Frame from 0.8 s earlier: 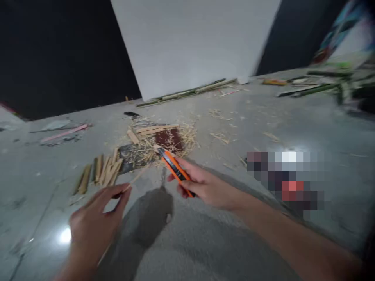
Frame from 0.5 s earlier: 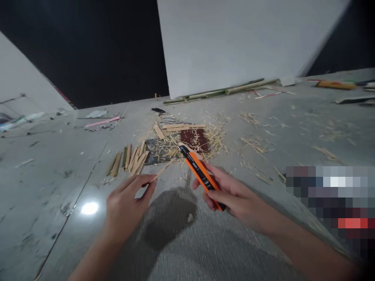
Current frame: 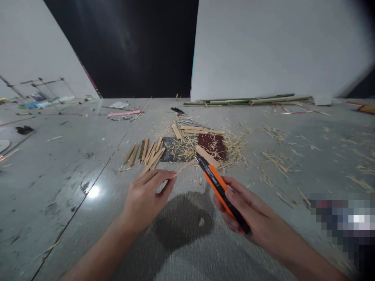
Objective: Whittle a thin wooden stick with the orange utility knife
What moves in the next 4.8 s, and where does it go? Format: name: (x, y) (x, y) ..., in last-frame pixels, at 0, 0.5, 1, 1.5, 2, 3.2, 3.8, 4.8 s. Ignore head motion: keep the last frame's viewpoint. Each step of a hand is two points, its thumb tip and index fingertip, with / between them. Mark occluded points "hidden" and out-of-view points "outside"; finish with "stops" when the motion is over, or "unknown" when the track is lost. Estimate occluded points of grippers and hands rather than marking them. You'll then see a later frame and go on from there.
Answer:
orange and black utility knife: (223, 193) (224, 200) (228, 194) (238, 208) (253, 202) (252, 201) (261, 203) (242, 220)
thin wooden stick: (186, 167) (185, 165) (188, 168) (202, 173) (216, 186) (212, 188) (209, 190) (200, 201)
left hand: (171, 177)/(175, 177) (170, 176)/(175, 176) (173, 176)/(177, 175) (184, 185)/(184, 182) (193, 190)/(192, 191) (195, 189)/(193, 198) (192, 190)/(187, 187) (188, 187)/(186, 175)
right hand: (224, 188)/(213, 191) (221, 199)/(214, 204) (225, 190)/(218, 200) (227, 196)/(224, 212) (229, 187)/(226, 192) (227, 183)/(230, 195) (231, 192)/(235, 203) (209, 222)/(218, 222)

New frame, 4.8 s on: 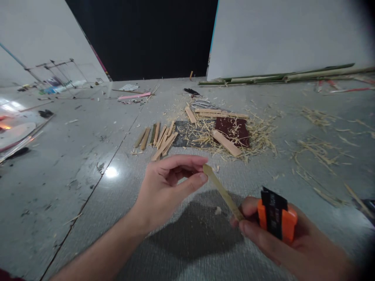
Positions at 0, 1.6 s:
orange and black utility knife: (277, 219) (262, 203)
thin wooden stick: (223, 192) (221, 219)
left hand: (210, 175)/(209, 161) (195, 227)/(199, 236)
right hand: (232, 216)/(241, 215) (238, 212)/(266, 224)

